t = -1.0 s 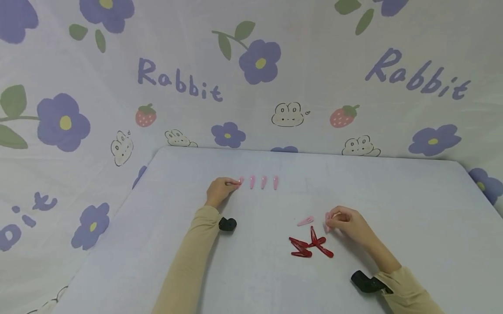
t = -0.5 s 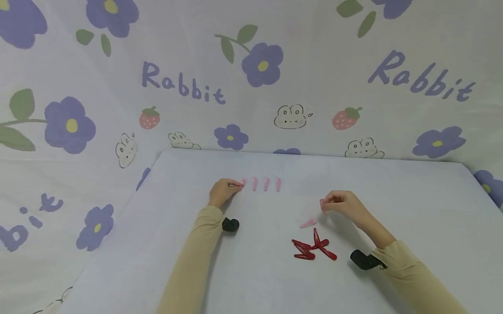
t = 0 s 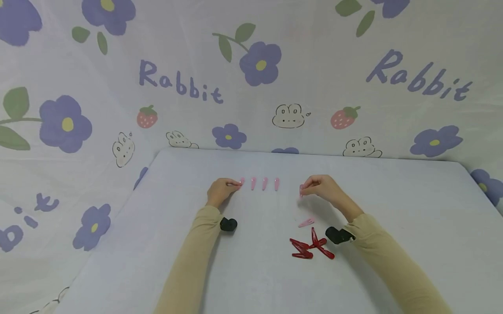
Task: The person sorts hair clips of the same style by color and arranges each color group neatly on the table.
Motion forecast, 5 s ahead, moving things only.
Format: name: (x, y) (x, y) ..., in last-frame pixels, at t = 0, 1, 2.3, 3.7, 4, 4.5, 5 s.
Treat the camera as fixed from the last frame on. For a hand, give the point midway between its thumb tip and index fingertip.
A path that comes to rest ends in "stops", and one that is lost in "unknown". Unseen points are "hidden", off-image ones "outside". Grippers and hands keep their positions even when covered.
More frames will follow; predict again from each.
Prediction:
pink hair clip: (301, 192) (288, 185) stops
right hand: (301, 188) (290, 181) (290, 180) (286, 180) (287, 180) (302, 190) (308, 209)

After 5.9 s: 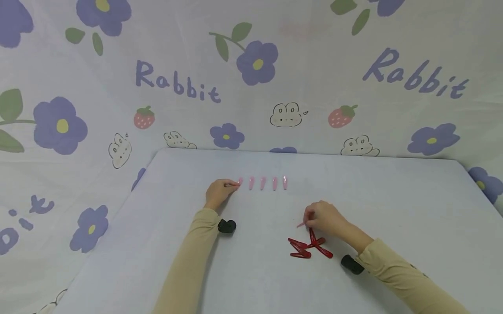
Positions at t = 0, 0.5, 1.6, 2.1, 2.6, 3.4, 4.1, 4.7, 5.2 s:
pink hair clip: (304, 222) (303, 217) (302, 193) (295, 184) stops
right hand: (305, 216) (305, 210) (303, 188) (298, 178) (297, 179) (296, 181) (302, 183) (313, 211) (313, 235)

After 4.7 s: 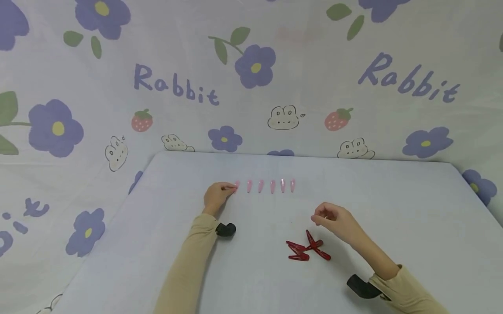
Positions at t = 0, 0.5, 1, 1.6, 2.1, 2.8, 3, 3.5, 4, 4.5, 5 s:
red hair clip: (298, 252) (298, 252) (298, 252) (295, 248) (295, 248) (296, 250) (294, 254) (266, 229) (238, 215) (231, 211) (232, 209)
left hand: (242, 185) (241, 184) (266, 199) (301, 242) (300, 242) (298, 244) (291, 246) (269, 220) (245, 208) (239, 206) (240, 205)
right hand: (311, 213) (311, 237) (312, 239) (305, 247) stops

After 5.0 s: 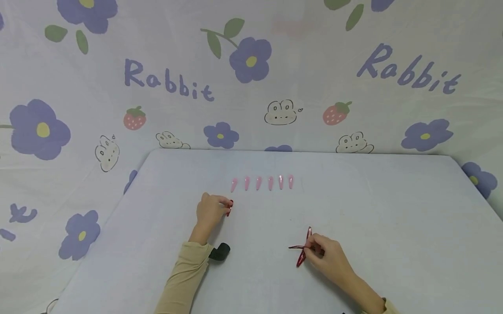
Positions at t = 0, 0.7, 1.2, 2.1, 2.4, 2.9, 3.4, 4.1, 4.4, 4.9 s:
red hair clip: (299, 247) (299, 252) (293, 244) (252, 214) (246, 210) stops
right hand: (306, 242) (303, 237) (295, 230) (257, 202) (253, 200) (251, 199) (251, 198) (249, 196) (250, 188) (272, 190)

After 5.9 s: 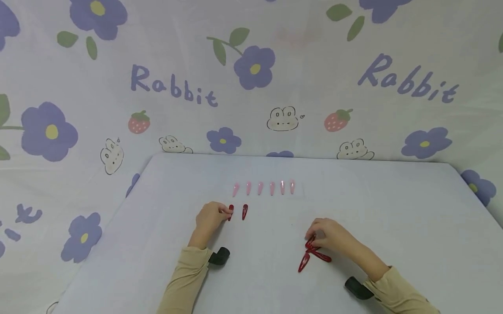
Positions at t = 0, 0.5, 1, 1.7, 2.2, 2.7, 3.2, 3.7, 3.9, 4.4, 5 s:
red hair clip: (311, 240) (310, 242) (305, 237) (261, 218) (259, 211) stops
right hand: (307, 234) (311, 235) (305, 228) (268, 210) (266, 204) (264, 205) (262, 204) (264, 201) (268, 196) (286, 197) (307, 215)

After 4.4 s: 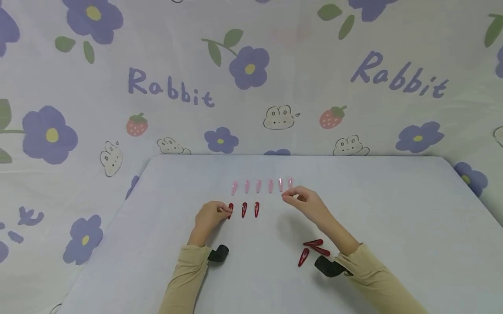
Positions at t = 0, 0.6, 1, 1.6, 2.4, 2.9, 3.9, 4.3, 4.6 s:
red hair clip: (321, 251) (321, 251) (321, 251) (320, 250) (316, 254) (320, 250) (289, 227) (275, 213) (271, 209)
right hand: (284, 193) (305, 210) (319, 234) (320, 243) (316, 245) (314, 241) (291, 220) (279, 206) (276, 203)

